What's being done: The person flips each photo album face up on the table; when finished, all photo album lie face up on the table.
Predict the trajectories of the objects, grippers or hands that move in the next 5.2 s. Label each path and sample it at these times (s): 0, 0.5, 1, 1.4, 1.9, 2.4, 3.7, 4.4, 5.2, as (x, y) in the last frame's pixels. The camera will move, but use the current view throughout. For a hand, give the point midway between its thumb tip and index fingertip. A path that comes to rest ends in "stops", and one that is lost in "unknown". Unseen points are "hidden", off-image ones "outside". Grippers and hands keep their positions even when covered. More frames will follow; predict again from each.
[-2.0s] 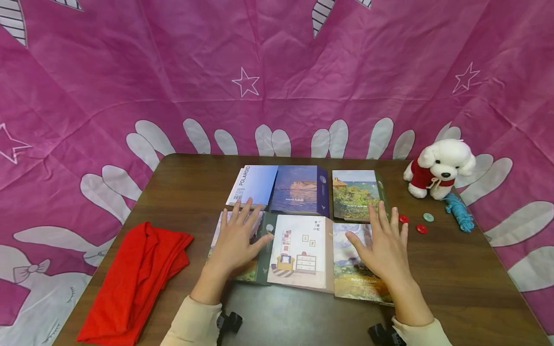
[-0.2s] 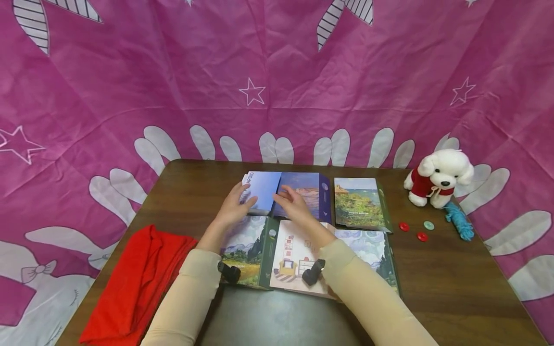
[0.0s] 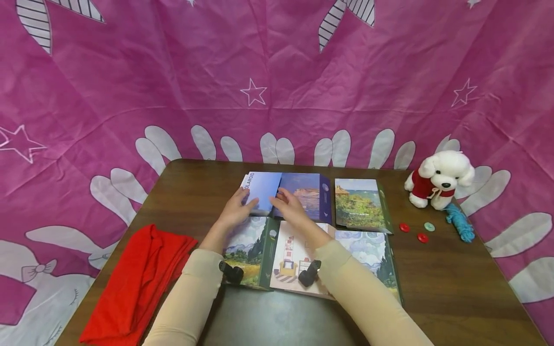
light blue Polaroid photo album: (261, 193) (262, 189) (272, 185) (271, 186) (263, 184) (259, 184) (258, 192) stops
purple seascape photo album: (302, 197) (302, 197) (302, 197) (302, 197) (302, 197) (302, 197) (301, 196) (307, 195) (319, 187)
left hand: (250, 193) (253, 193) (261, 190) (261, 186) (250, 185) (240, 183) (278, 188) (293, 193) (312, 188)
right hand: (272, 192) (272, 188) (280, 183) (278, 181) (268, 187) (259, 192) (315, 180) (327, 189) (328, 180)

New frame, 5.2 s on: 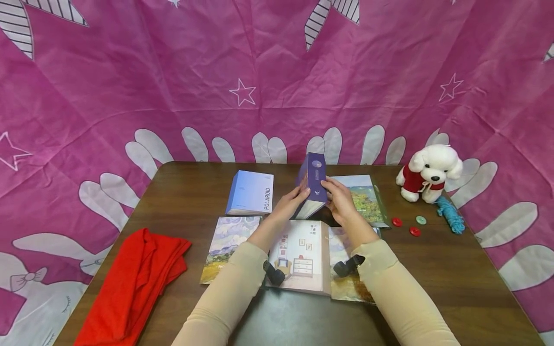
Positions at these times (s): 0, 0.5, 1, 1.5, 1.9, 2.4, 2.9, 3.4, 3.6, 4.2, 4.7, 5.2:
purple seascape photo album: (311, 185) (300, 183) (297, 184) (301, 190) (297, 193) stops
green coastal cliff photo album: (356, 201) (356, 201) (356, 201) (356, 201) (356, 201) (356, 201) (356, 201) (359, 198) (357, 192) (361, 190) (349, 190) (343, 190)
left hand: (304, 186) (291, 179) (283, 179) (281, 187) (284, 186) (319, 188) (341, 194) (348, 199) (352, 198) (352, 187) (347, 182) (340, 183)
right hand: (320, 178) (309, 180) (304, 186) (311, 190) (318, 187) (352, 177) (372, 186) (377, 184) (375, 182) (368, 176) (358, 181) (352, 190)

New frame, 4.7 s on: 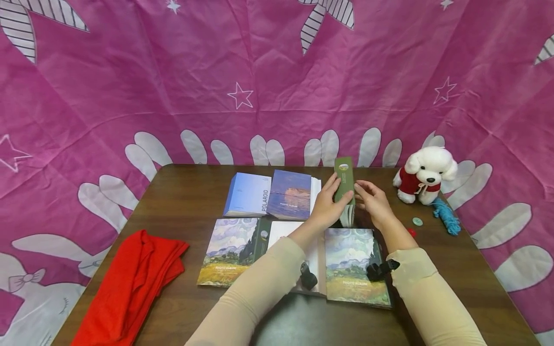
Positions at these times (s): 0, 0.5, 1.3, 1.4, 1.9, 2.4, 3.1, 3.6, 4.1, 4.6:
left hand: (343, 183) (336, 184) (330, 194) (325, 194) (299, 198) (266, 206) (224, 226) (218, 228) (213, 232) (212, 231)
right hand: (354, 182) (348, 191) (363, 192) (363, 191) (351, 189) (320, 207) (270, 229) (256, 236) (257, 236) (267, 235)

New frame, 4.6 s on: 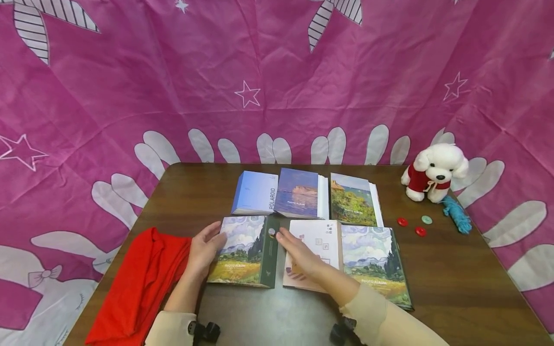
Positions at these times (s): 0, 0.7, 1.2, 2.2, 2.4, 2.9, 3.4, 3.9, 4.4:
wheat field painting photo album: (241, 250) (251, 247) (269, 242) (249, 239) (243, 238) (239, 243) (238, 244) (235, 245) (232, 245)
left hand: (220, 229) (240, 230) (257, 225) (243, 222) (235, 220) (219, 223) (224, 230) (215, 220) (243, 212)
right hand: (275, 233) (276, 228) (280, 223) (262, 219) (259, 224) (260, 225) (262, 225) (271, 222) (316, 208)

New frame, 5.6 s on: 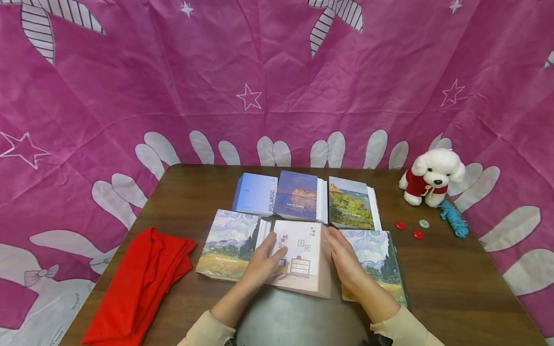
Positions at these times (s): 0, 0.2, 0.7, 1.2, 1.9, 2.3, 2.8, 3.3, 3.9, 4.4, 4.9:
pale pink furniture-drawing photo album: (298, 257) (302, 256) (315, 251) (319, 246) (306, 243) (298, 245) (296, 249) (293, 250) stops
left hand: (279, 241) (287, 245) (302, 242) (306, 232) (293, 229) (281, 229) (274, 235) (272, 229) (291, 221) (324, 234) (345, 255)
right hand: (326, 230) (328, 230) (336, 224) (329, 213) (314, 219) (313, 228) (314, 228) (318, 229) (344, 221) (380, 221) (384, 238)

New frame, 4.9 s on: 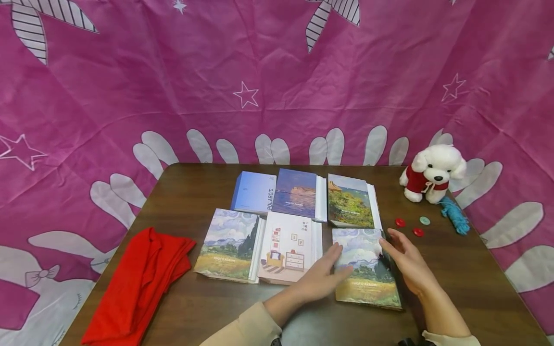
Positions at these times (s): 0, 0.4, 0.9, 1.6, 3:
wheat field painting photo album: (364, 266) (362, 265) (375, 257) (366, 254) (361, 259)
left hand: (344, 254) (348, 257) (361, 250) (354, 242) (337, 242)
right hand: (383, 236) (383, 236) (389, 228) (371, 228) (370, 236)

